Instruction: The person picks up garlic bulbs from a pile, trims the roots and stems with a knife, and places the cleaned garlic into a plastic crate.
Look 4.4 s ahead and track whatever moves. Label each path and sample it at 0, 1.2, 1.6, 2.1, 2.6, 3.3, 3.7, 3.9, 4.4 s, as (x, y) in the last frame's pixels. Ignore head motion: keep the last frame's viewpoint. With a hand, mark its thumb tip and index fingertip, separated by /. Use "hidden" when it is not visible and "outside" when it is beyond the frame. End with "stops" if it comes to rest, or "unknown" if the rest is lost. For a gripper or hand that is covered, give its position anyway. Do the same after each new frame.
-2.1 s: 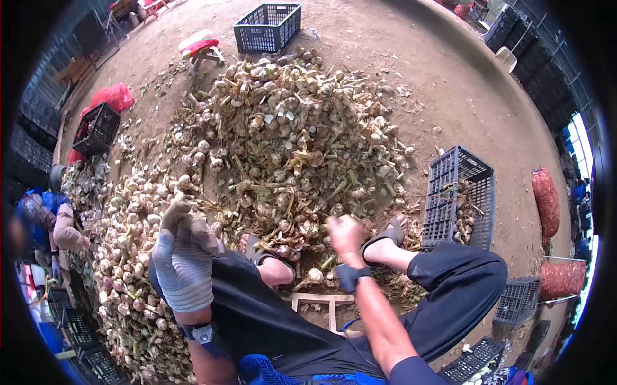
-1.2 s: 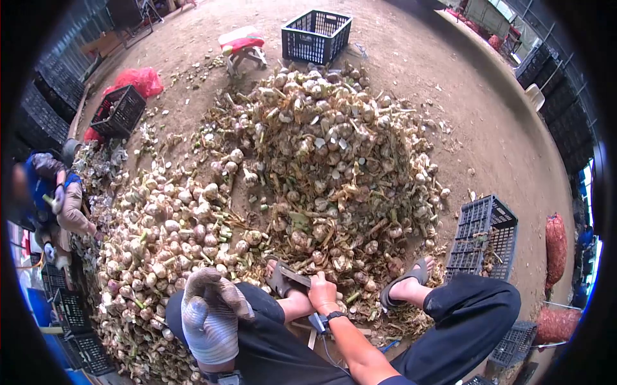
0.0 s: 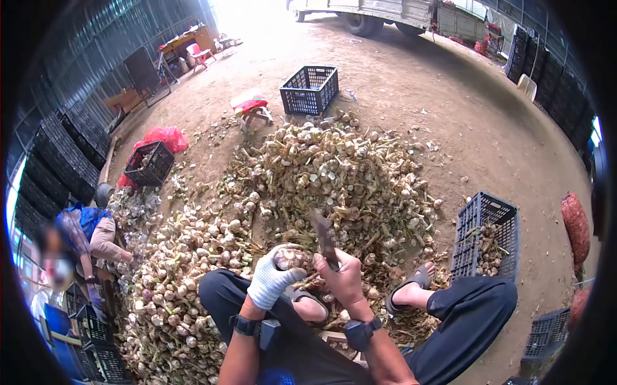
cleaver knife: (325, 239) (359, 246) (334, 241) (316, 261) (313, 263) (311, 263) (321, 264) (305, 235) (308, 258)
garlic bulb: (290, 260) (295, 264) (280, 260) (272, 264) hidden hidden hidden hidden hidden
left hand: (307, 271)/(298, 251) (310, 272)/(302, 255) (293, 266)/(285, 245) (284, 260)/(283, 259) (150, 263)/(164, 231) (187, 253)/(201, 235) (246, 262)/(247, 244) (277, 270)/(279, 246) (301, 268)/(297, 249)
right hand: (316, 261)/(320, 263) (344, 261)/(345, 266) (312, 259)/(309, 263) (307, 262)/(313, 262) (356, 279)/(359, 284) (320, 274)/(324, 270) (311, 267)/(320, 266) (295, 255)/(307, 256) (318, 264)/(328, 264)

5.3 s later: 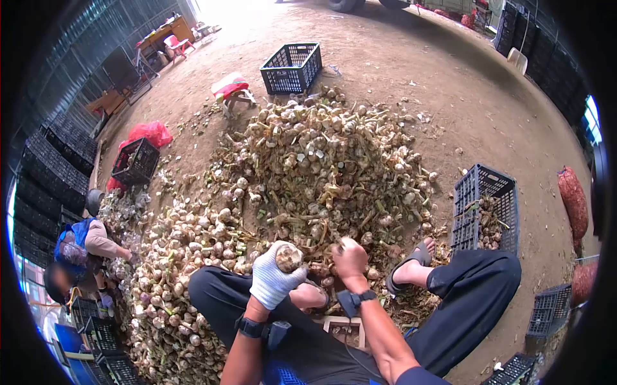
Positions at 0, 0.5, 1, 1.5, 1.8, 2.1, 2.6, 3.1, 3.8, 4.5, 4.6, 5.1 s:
cleaver knife: (338, 243) (293, 269) (317, 239) (323, 231) (338, 219) (311, 255) (331, 267) (305, 258) (312, 254) (302, 243) (306, 243) (284, 269)
garlic bulb: (287, 258) (288, 251) (296, 262) (277, 248) (276, 257) (268, 256) hidden hidden hidden hidden hidden hidden
garlic bulb: hidden hidden hidden hidden hidden hidden hidden hidden (300, 267) (270, 241) (265, 239) (281, 247)
left hand: (305, 265)/(291, 249) (305, 270)/(297, 253) (310, 274)/(305, 265) (287, 252)/(285, 231) (289, 257)/(284, 244) (280, 250)/(278, 245) (153, 261)/(165, 237) (160, 253)/(177, 245) (179, 247)/(192, 230) (278, 249)/(280, 236) (282, 248)/(276, 233) (299, 259)/(281, 239)
right hand: (334, 244)/(338, 246) (311, 260)/(316, 257) (329, 252)/(334, 252) (304, 247)/(300, 251) (312, 240)/(312, 248) (300, 252)/(309, 253) (327, 269)/(333, 270) (312, 270)/(321, 268) (310, 270)/(316, 270) (284, 260)/(284, 252) (296, 255)/(299, 250) (302, 264)/(306, 255)

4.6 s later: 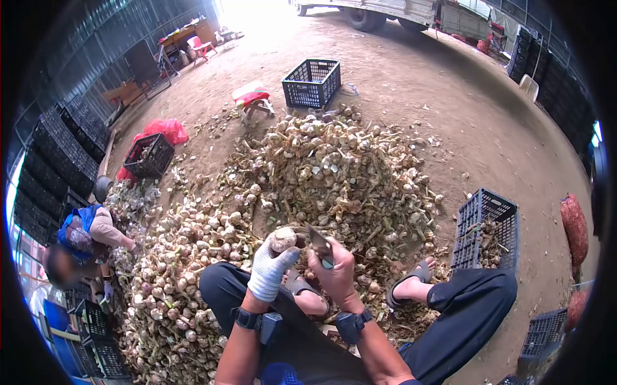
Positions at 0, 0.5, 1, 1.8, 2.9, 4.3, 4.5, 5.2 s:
cleaver knife: (320, 246) (297, 269) (300, 260) (350, 227) (380, 249) (326, 231) (308, 255) (326, 244)
garlic bulb: (282, 240) (295, 249) (290, 250) (295, 253) hidden hidden hidden hidden
garlic bulb: hidden hidden hidden hidden hidden (298, 239) (298, 239) (309, 266)
left hand: (298, 249)/(293, 235) (311, 262)/(296, 241) (304, 261)/(292, 249) (306, 256)/(302, 240) (173, 246)/(197, 211) (312, 253)/(300, 228) (313, 259)/(298, 229) (319, 275)/(313, 256)
right hand: (309, 257)/(313, 253) (314, 266)/(318, 259) (312, 256)/(320, 256) (324, 249)/(323, 252) (376, 255)/(381, 260) (315, 250)/(324, 250) (318, 259)/(330, 252) (333, 251)/(339, 247)

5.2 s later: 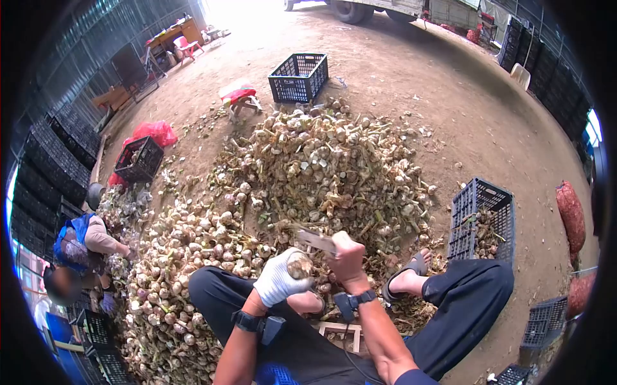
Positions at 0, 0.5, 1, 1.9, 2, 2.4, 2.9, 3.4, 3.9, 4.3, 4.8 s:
cleaver knife: (316, 242) (299, 269) (306, 241) (346, 220) (341, 231) (322, 248) (351, 246) (371, 243) (361, 214) (339, 222) (296, 264)
garlic bulb: (299, 266) (294, 250) (296, 257) (290, 251) (284, 250) (288, 256) hidden hidden hidden hidden hidden
garlic bulb: hidden hidden hidden hidden hidden hidden hidden hidden (317, 234) (298, 238) (292, 242)
left hand: (310, 275)/(302, 255) (305, 265)/(300, 247) (310, 269)/(303, 254) (303, 252)/(298, 238) (300, 249)/(294, 239) (302, 253)/(300, 249) (164, 249)/(187, 210) (205, 229)/(221, 208) (317, 254)/(301, 229) (307, 250)/(296, 224) (308, 262)/(294, 234)
right hand: (324, 249)/(330, 245) (313, 265)/(320, 259) (320, 256)/(326, 255) (320, 241)/(320, 245) (319, 243)/(320, 247) (316, 261)/(322, 263) (379, 254)/(384, 257) (380, 256)/(383, 254) (347, 221)/(340, 224) (324, 233)/(318, 238) (310, 261)/(319, 256)

